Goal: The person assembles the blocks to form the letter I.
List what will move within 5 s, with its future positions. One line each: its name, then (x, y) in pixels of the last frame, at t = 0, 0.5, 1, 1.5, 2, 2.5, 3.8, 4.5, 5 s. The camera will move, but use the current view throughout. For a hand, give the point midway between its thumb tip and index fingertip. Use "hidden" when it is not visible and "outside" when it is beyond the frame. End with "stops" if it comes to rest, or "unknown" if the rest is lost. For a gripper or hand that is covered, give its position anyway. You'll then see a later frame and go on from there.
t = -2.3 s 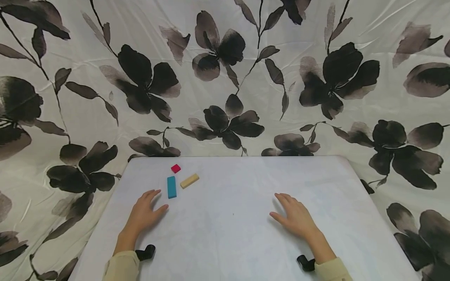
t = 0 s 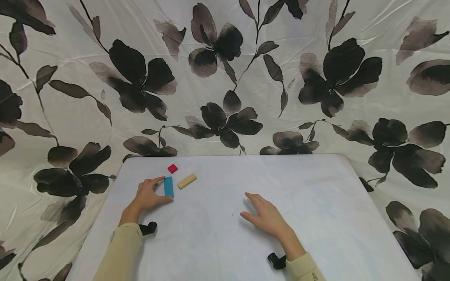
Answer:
blue rectangular block: (169, 187) (169, 187) (168, 188) (167, 189) (167, 191) (170, 193) (202, 191) (217, 188) (225, 190)
left hand: (164, 187) (164, 188) (164, 188) (163, 189) (164, 191) (166, 192) (196, 190) (212, 188) (220, 188)
right hand: (236, 202) (234, 203) (230, 203) (225, 202) (222, 201) (221, 200) (230, 193) (238, 189) (242, 190)

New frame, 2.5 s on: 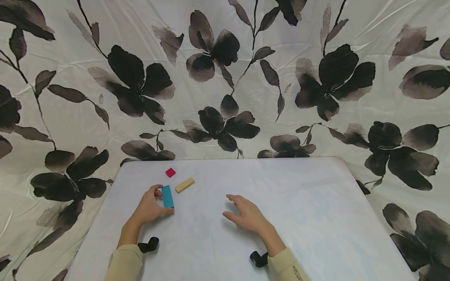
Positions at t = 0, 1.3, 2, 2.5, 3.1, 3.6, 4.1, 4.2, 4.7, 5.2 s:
blue rectangular block: (167, 197) (200, 194) (215, 191) (222, 193) (231, 194) (234, 194) (238, 193) stops
left hand: (164, 196) (194, 194) (210, 191) (218, 192) (226, 193) (230, 192) (232, 191) stops
right hand: (219, 203) (228, 197) (236, 192) (240, 193) (242, 192) (240, 191) (238, 190) stops

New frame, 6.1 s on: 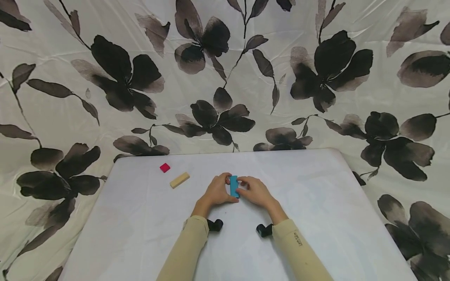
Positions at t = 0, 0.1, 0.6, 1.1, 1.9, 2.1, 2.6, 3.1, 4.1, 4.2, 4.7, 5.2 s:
left hand: (229, 186) (229, 187) (229, 186) (229, 186) (221, 183) (216, 183) (201, 180) (188, 180) (173, 180) (174, 180) (178, 182) (178, 182)

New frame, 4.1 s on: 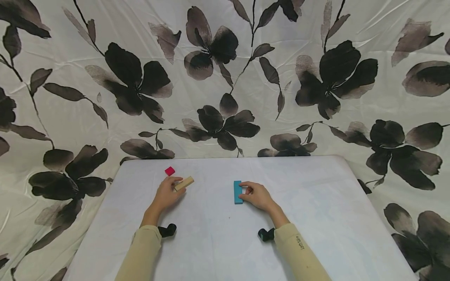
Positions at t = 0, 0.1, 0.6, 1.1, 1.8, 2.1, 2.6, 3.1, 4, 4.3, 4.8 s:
natural wood rectangular block: (184, 183) (184, 184) (187, 186) (187, 186) (189, 186) (189, 187) (191, 191) (195, 196) (207, 209) (212, 210) (220, 214)
left hand: (178, 183) (178, 183) (183, 186) (182, 186) (184, 187) (184, 187) (187, 192) (191, 197) (203, 209) (207, 210) (215, 213)

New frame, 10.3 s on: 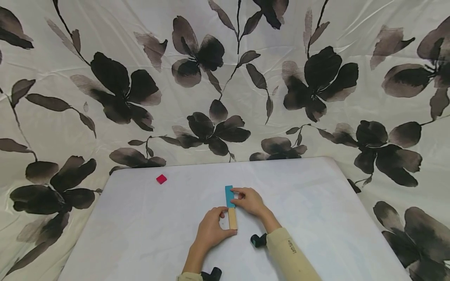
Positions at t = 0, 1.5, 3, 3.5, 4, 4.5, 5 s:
left hand: (226, 218) (226, 218) (221, 216) (208, 213) (191, 206) (176, 200) (164, 194)
right hand: (225, 194) (225, 200) (225, 205) stops

